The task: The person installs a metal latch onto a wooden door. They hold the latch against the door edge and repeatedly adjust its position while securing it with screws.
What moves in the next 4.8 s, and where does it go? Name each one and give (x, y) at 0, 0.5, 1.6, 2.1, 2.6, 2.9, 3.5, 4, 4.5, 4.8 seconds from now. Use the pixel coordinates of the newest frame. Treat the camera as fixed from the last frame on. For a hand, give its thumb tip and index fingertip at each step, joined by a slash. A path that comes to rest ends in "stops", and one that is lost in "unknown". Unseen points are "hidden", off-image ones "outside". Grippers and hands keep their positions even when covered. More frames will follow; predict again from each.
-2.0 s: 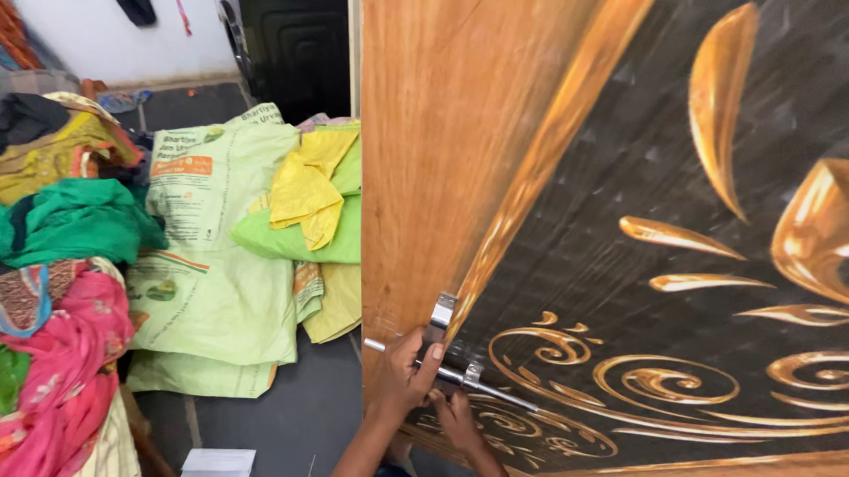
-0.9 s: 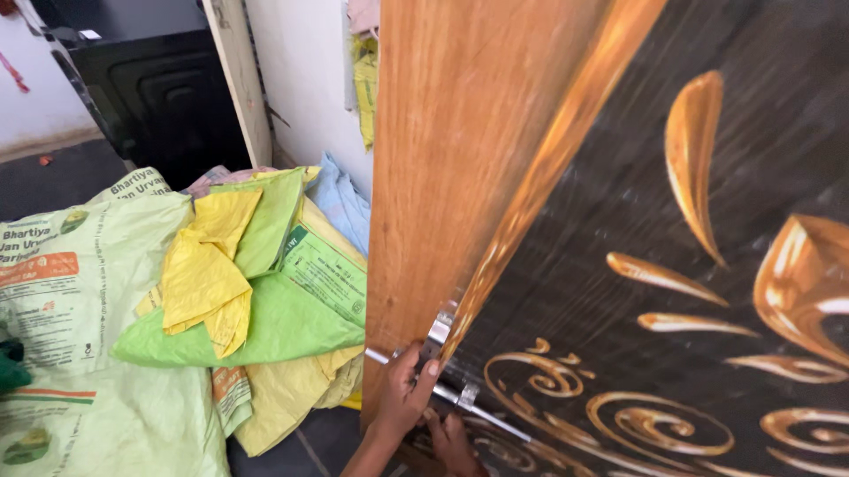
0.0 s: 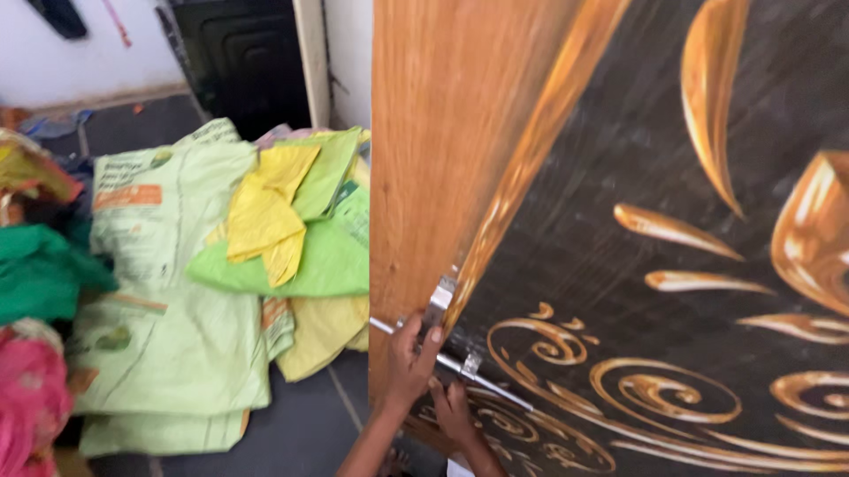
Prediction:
wooden door with black and gold floral panel: (590, 238) (556, 270) (554, 370) (529, 388) (495, 364) (512, 371) (548, 431) (588, 459) outside outside
metal sliding bolt latch: (448, 366) (420, 401) outside outside outside outside outside outside outside outside
left hand: (438, 329)/(437, 328) (401, 393)/(400, 392) outside outside outside outside outside outside outside outside
right hand: (433, 381)/(426, 380) (404, 425)/(399, 417) outside outside outside outside outside outside outside outside

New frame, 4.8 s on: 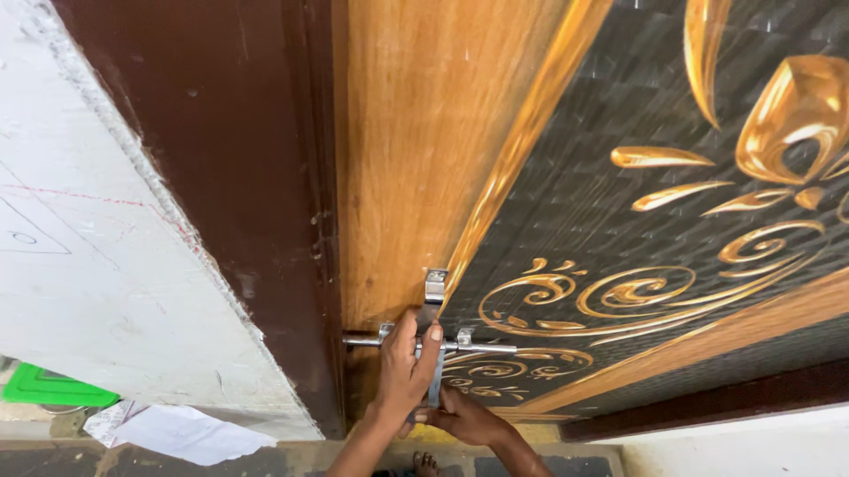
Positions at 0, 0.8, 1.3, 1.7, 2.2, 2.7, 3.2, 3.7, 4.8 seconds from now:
right hand: (418, 417)/(412, 393) (410, 371)/(416, 383) (411, 371)/(410, 376) (418, 369)/(414, 374) (428, 369)/(428, 378) (421, 370)/(415, 375) (423, 371)/(415, 371) (422, 371)/(421, 357) (422, 369)/(414, 375)

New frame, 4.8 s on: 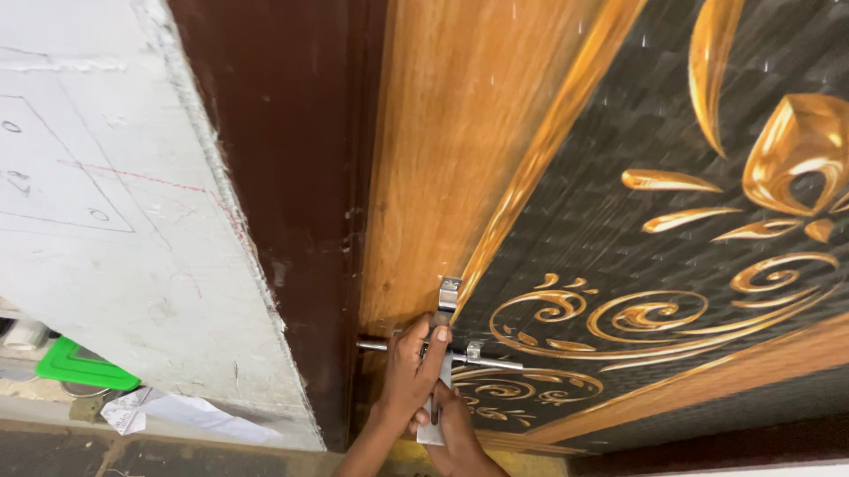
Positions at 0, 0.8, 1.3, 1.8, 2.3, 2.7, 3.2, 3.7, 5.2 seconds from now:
wooden door with black and gold floral panel: (590, 232) (584, 233) (582, 234) (583, 232) (590, 234) (582, 244) (557, 214) (547, 214) (617, 181)
metal sliding bolt latch: (443, 356) (433, 348) (436, 351) (439, 356) (450, 359) (444, 365) (436, 359) (436, 358) (484, 253)
left hand: (443, 329)/(444, 332) (442, 327)/(447, 326) (444, 325)/(449, 320) (441, 327)/(446, 323) (445, 328)/(444, 330) (442, 328)/(445, 329) (429, 326)/(421, 318) (432, 326)/(429, 332) (492, 192)/(488, 201)
right hand: (429, 380)/(421, 385) (414, 379)/(412, 367) (417, 380)/(411, 379) (420, 392)/(417, 391) (434, 394)/(432, 407) (430, 394)/(426, 387) (430, 389)/(428, 386) (432, 392)/(433, 389) (469, 266)/(467, 265)

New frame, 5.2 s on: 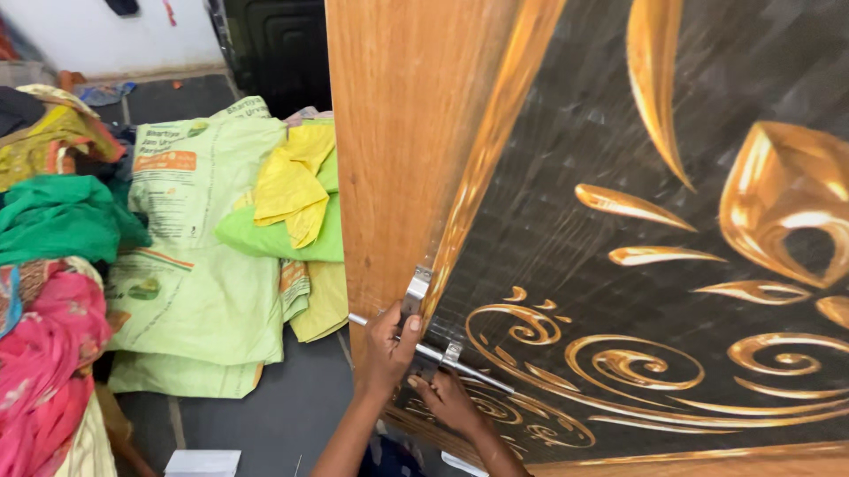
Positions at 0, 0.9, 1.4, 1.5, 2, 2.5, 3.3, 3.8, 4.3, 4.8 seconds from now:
wooden door with black and gold floral panel: (577, 245) (609, 206) (628, 213) (633, 217) (636, 224) (638, 222) (624, 226) (615, 228) (616, 245) (607, 267)
metal sliding bolt latch: (430, 355) (463, 302) (476, 289) (479, 288) (483, 285) (481, 288) (469, 297) (459, 311) (453, 327) (443, 354)
left hand: (417, 316)/(416, 320) (465, 243)/(466, 249) (479, 234)/(479, 240) (482, 235)/(481, 242) (489, 226)/(487, 233) (485, 229)/(485, 234) (469, 241)/(468, 247) (456, 259)/(455, 266) (444, 285)/(445, 286) (431, 320)/(427, 322)
right hand: (414, 382)/(412, 377) (444, 320)/(444, 318) (457, 303)/(457, 299) (459, 303)/(457, 300) (463, 298)/(463, 297) (462, 301)/(461, 300) (448, 314)/(450, 322) (439, 331)/(438, 326) (435, 350)/(431, 353) (425, 381)/(423, 377)

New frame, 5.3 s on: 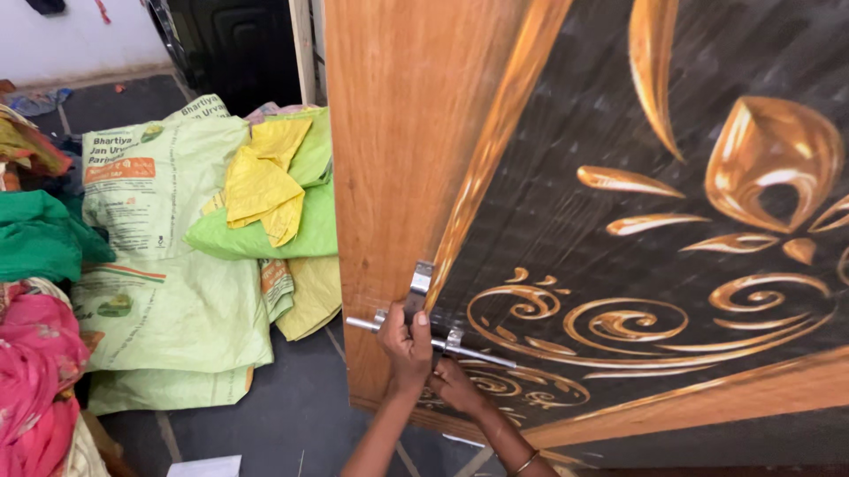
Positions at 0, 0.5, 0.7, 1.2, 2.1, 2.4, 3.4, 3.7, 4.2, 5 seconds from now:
wooden door with black and gold floral panel: (577, 232) (558, 235) (553, 236) (534, 247) (494, 304) (513, 329) (511, 310) (506, 316) (523, 325) (573, 397)
metal sliding bolt latch: (434, 346) (424, 356) (421, 362) (407, 398) outside outside outside outside outside outside
left hand: (420, 310)/(416, 316) (410, 328)/(408, 325) (407, 339)/(405, 332) (395, 399)/(394, 396) outside outside outside outside outside outside
right hand: (426, 379)/(411, 371) (421, 391)/(407, 381) (420, 399)/(405, 388) (408, 435)/(400, 432) outside outside outside outside outside outside

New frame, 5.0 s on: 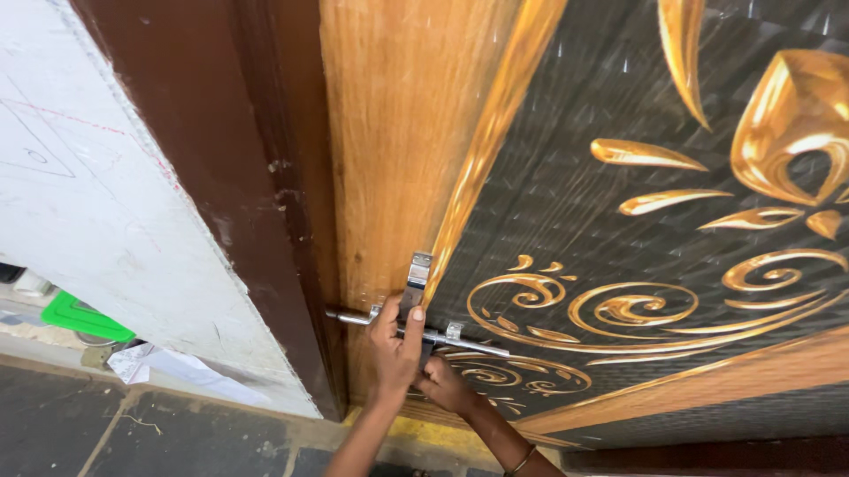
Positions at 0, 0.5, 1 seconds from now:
right hand: (409, 379)/(404, 374) (395, 389)/(385, 381) (393, 377)/(388, 367)

